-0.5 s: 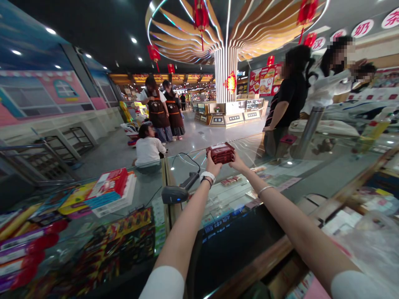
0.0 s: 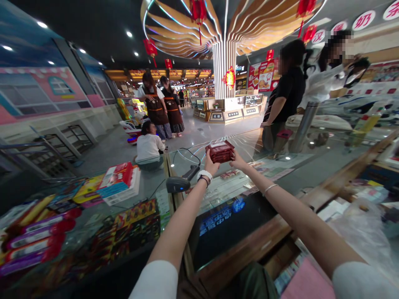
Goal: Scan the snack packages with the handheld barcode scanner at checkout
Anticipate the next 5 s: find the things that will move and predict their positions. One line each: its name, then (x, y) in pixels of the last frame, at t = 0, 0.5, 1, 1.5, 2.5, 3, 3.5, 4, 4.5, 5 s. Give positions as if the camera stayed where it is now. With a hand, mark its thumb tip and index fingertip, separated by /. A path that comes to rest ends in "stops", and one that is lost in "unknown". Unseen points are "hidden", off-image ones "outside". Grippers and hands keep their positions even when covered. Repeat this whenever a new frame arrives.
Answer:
black handheld barcode scanner: (180, 184) (180, 184) (180, 184) (180, 184) (180, 184) (180, 184) (180, 184) (180, 184) (177, 194) (170, 202)
stack of dark red snack packs: (221, 152) (222, 168) (221, 170) (222, 179) stops
dark red snack pack: (220, 147) (221, 162) (221, 164) (220, 165) (129, 181) (132, 194) (132, 201) (135, 202) (132, 202) (131, 200)
right hand: (230, 164)/(226, 148) (232, 182)/(228, 161) (234, 169)/(236, 155) (226, 170)/(228, 161) (144, 179)/(156, 160) (141, 198)/(152, 176) (140, 205)/(149, 183) (195, 179)/(180, 171) (196, 185)/(179, 181) (189, 193)/(175, 190)

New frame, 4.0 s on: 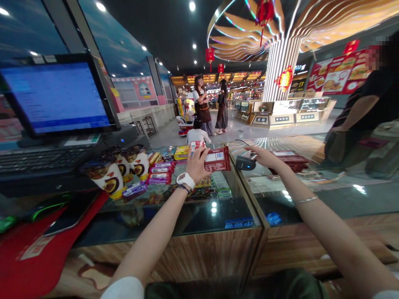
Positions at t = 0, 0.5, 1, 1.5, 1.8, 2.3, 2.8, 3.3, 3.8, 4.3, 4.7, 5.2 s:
black handheld barcode scanner: (246, 163) (245, 163) (237, 168) (249, 139) (238, 153) (232, 158) (232, 159) (239, 161) (243, 166) stops
dark red snack pack: (216, 159) (214, 158) (212, 158) (210, 157) (208, 157) (207, 158) (207, 158) (208, 158) (210, 159) (212, 164) (195, 174) (194, 177)
left hand: (212, 170)/(212, 150) (211, 169)/(209, 149) (209, 168)/(207, 149) (208, 167)/(204, 148) (206, 167)/(203, 148) (203, 168)/(202, 149) (203, 168)/(203, 150) (205, 167)/(203, 149) (207, 169)/(205, 150) (209, 175)/(207, 154) (194, 184)/(193, 169) (192, 184)/(193, 177)
right hand: (256, 158)/(243, 150) (255, 165)/(240, 158) (246, 170)/(235, 165) (246, 150)/(246, 141) (242, 162)/(239, 154) (237, 166)/(235, 158) (237, 167)/(236, 158) (248, 165)/(236, 158) (253, 167)/(239, 163) (227, 166)/(223, 148) (205, 185)/(198, 172) (202, 183)/(198, 177)

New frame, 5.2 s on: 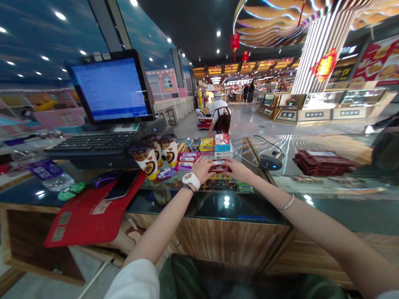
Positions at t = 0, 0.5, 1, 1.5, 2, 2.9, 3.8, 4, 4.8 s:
dark red snack pack: (218, 166) (214, 162) (211, 159) stops
dark red snack pack: (323, 155) (323, 155) (323, 155) (323, 155) (323, 155) (320, 151) (322, 153) (324, 153) (274, 137)
left hand: (215, 173)/(216, 167) (216, 173)/(213, 165) (212, 173)/(211, 164) (213, 171)/(210, 161) (253, 169)/(251, 157) (303, 159)/(303, 144) (311, 162)/(308, 152) (313, 162)/(310, 152) (261, 145)/(260, 137)
right hand: (224, 173)/(221, 168) (218, 178)/(216, 166) (215, 177)/(214, 165) (217, 175)/(214, 161) (262, 167)/(255, 152) (325, 165)/(329, 148) (332, 161)/(333, 153) (333, 160)/(334, 153) (284, 145)/(285, 142)

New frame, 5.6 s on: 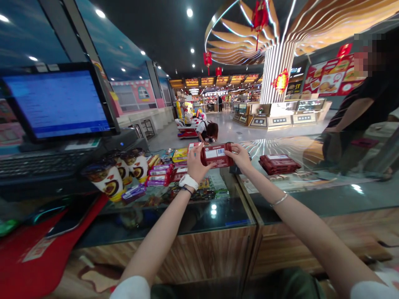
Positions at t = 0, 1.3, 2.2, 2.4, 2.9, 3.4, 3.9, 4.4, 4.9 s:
black handheld barcode scanner: (237, 169) (240, 166) (240, 144) (228, 156) (227, 159) (228, 158) (237, 167) stops
dark red snack pack: (216, 155) (211, 158) (208, 157) (206, 158) (206, 158) (207, 158) (207, 158) (207, 156) (192, 165)
left hand: (214, 164)/(205, 144) (208, 169)/(209, 155) (206, 168)/(206, 155) (204, 169)/(205, 156) (203, 168)/(203, 157) (203, 168)/(204, 156) (204, 168)/(204, 156) (205, 168)/(204, 155) (191, 174)/(191, 163)
right hand: (225, 152)/(229, 149) (246, 168)/(236, 164) (238, 155)/(239, 153) (232, 166)/(231, 160) (232, 167)/(230, 161) (233, 167)/(228, 156) (247, 169)/(236, 168) (232, 158)/(227, 144) (199, 177)/(191, 158)

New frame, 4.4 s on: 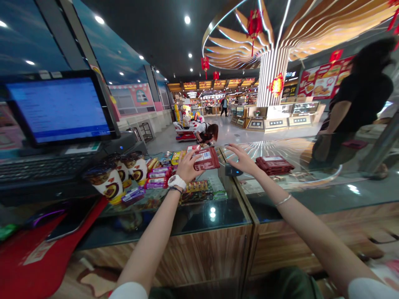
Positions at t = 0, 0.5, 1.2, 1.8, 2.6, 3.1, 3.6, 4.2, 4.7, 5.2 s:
dark red snack pack: (205, 159) (192, 167) (187, 177) (185, 176) (182, 171) stops
left hand: (203, 170)/(203, 157) (190, 177)/(190, 165) (184, 185)/(186, 174) (183, 188)/(185, 180) (185, 186)/(181, 175) (208, 178)/(205, 166) (259, 175)/(258, 163) (271, 167)/(265, 155) (269, 165)/(265, 158) (272, 167)/(270, 162)
right hand: (229, 160)/(224, 146) (198, 179)/(190, 161) (189, 187)/(186, 172) (192, 186)/(188, 179) (190, 187)/(188, 173) (216, 177)/(211, 161) (266, 172)/(264, 159) (279, 170)/(283, 156) (281, 170)/(280, 159) (288, 166)/(283, 164)

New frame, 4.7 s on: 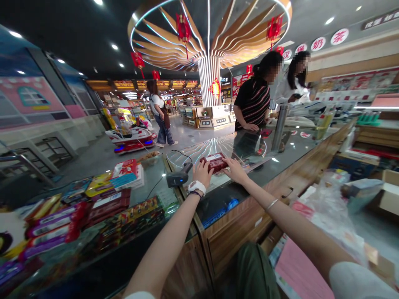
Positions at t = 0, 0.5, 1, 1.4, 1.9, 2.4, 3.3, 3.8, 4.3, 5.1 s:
black handheld barcode scanner: (178, 178) (178, 178) (178, 178) (178, 178) (178, 178) (178, 178) (178, 178) (181, 181) (176, 168) (160, 182)
dark red snack pack: (214, 159) (217, 161) (198, 165) (167, 175) (139, 180) (147, 187) (147, 184) (145, 184) (143, 185) (137, 184)
left hand: (212, 168)/(209, 162) (214, 170)/(212, 165) (197, 178)/(190, 163) (171, 191)/(161, 166) (144, 195)/(132, 172) (146, 199)/(142, 173) (147, 197)/(147, 179) (145, 198)/(145, 181) (143, 198)/(143, 182) (140, 197)/(137, 182)
right hand: (223, 169)/(221, 159) (226, 165)/(223, 165) (209, 170)/(204, 169) (180, 178)/(178, 180) (155, 184)/(152, 184) (160, 192)/(147, 178) (173, 171)/(165, 159) (193, 178)/(179, 178) (184, 173)/(175, 164) (171, 188)/(172, 184)

